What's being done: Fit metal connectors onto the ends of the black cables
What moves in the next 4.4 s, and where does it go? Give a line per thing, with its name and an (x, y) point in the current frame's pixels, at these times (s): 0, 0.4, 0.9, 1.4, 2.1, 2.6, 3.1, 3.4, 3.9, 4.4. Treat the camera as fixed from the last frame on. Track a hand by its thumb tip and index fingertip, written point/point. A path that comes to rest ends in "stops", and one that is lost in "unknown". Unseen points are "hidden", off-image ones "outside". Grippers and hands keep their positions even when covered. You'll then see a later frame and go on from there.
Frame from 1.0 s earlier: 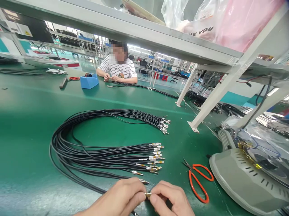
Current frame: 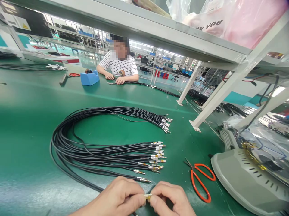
black cable with metal connector: hidden (142, 201) (147, 200) (149, 203) hidden hidden hidden hidden hidden hidden
black cable with metal connector: (144, 180) (144, 180) (144, 180) (144, 180) (145, 189) (143, 195) (143, 192) (141, 195) (144, 191) (143, 199)
left hand: (150, 196)/(148, 208) (140, 200)/(137, 204) (143, 201)/(146, 213) (149, 200)/outside (142, 187)/(136, 201) (144, 195)/(137, 213) (143, 191)/(142, 202) (139, 194)/(136, 209) (141, 190)/(136, 207) (138, 187)/(135, 195)

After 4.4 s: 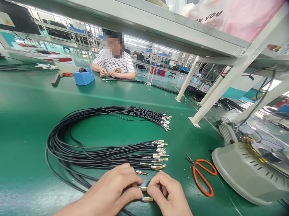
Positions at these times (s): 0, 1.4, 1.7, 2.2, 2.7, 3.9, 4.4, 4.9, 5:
black cable with metal connector: (141, 172) (144, 179) (142, 182) (142, 189) (141, 192) (142, 186) (140, 192) (141, 183) (141, 183)
left hand: (141, 188)/(139, 196) (138, 176)/(137, 184) (138, 180)/(137, 186) (143, 190)/(137, 202) (144, 194)/(139, 207) (143, 186)/(138, 205) (140, 192)/(137, 208) (140, 185)/(136, 201) (140, 186)/(138, 200)
right hand: (148, 186)/(150, 195) (151, 177)/(150, 185) (150, 180)/(149, 192) (146, 186)/(146, 198) (144, 189)/(146, 201) unknown

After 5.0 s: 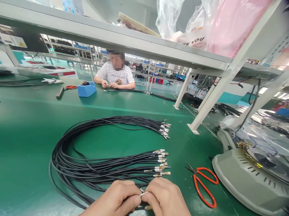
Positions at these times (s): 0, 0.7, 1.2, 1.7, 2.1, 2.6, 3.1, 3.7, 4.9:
black cable with metal connector: hidden (143, 204) (142, 203) (142, 201) (141, 201) (145, 196) (147, 198) (146, 200) hidden
left hand: (143, 197)/(140, 213) (144, 199)/(138, 215) (144, 202)/outside (137, 202)/outside (139, 201)/outside (143, 195)/(135, 215) (147, 195)/outside (147, 196)/outside (159, 194)/(163, 205)
right hand: (146, 191)/(148, 199) (143, 202)/(146, 210) (143, 206)/(147, 215) (146, 200)/(146, 210) (144, 201)/(146, 211) (150, 193)/(150, 212) (149, 198)/(152, 215) (148, 198)/(150, 214) (164, 196)/(161, 207)

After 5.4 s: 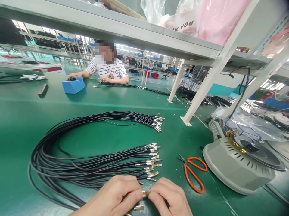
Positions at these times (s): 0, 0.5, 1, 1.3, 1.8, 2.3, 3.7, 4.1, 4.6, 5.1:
black cable with metal connector: hidden (136, 183) (137, 182) (138, 182) (147, 187) (147, 191) hidden hidden hidden hidden
black cable with metal connector: hidden hidden hidden hidden hidden hidden hidden (153, 179) (151, 183) (151, 187)
right hand: (150, 190)/(151, 204) (146, 197)/(150, 210) (151, 188)/(152, 205) (148, 184)/(144, 187) (144, 187)/(145, 196) (142, 188)/(144, 200) (158, 181)/(156, 184) (159, 176)/(158, 183) (159, 180)/(160, 194) (157, 185)/(158, 197)

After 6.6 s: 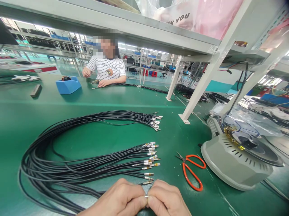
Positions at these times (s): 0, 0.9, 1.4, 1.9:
black cable with metal connector: (147, 183) (147, 183) (148, 184) (148, 190)
left hand: (149, 198)/(146, 212) outside (145, 184)/(144, 192) (147, 191)/(139, 212)
right hand: (148, 198)/(146, 208) (158, 175)/(158, 192) (155, 180)/(156, 189) (152, 184)/(155, 200)

